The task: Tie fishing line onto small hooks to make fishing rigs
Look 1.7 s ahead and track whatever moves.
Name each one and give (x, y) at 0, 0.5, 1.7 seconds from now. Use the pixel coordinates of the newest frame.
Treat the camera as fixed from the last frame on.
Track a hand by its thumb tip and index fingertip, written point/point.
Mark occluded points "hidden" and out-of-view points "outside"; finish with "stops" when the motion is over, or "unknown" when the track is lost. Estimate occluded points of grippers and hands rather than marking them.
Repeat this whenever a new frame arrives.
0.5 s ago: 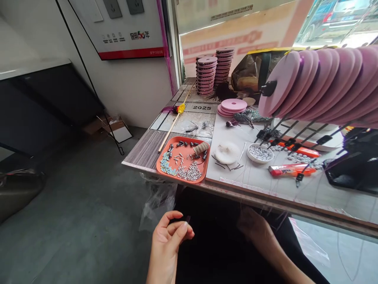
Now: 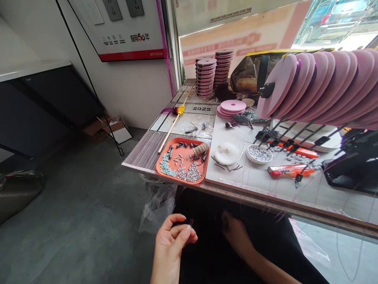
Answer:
small black hook piece with fishing line: (191, 222) (198, 226) (228, 257)
left hand: (192, 225)/(184, 219) (201, 229)/(192, 223) (238, 269)/(215, 242)
right hand: (219, 221)/(221, 224) (225, 245)/(227, 235) (234, 267)/(238, 245)

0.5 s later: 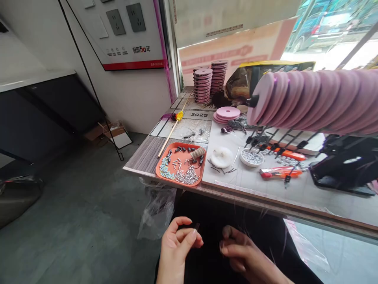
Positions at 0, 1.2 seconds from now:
small black hook piece with fishing line: (197, 226) (223, 252)
left hand: (199, 229)/(190, 223) (230, 261)/(211, 239)
right hand: (223, 246)/(225, 237) (227, 260)/(233, 243)

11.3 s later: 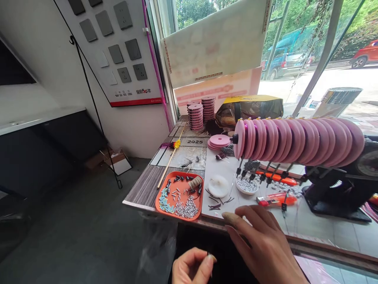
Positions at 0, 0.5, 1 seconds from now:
right hand: (234, 227)/(225, 221) (227, 222)/(223, 215) (229, 235)/(225, 240)

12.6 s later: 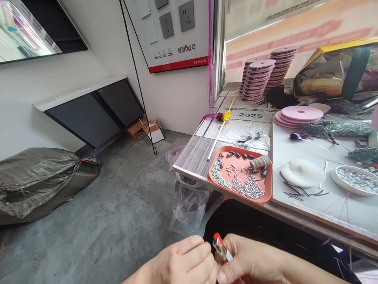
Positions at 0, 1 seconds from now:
red translucent lighter: (222, 252) (232, 240)
left hand: (218, 273)/(215, 268) (213, 252)/(212, 248)
right hand: outside (220, 249)/(227, 253)

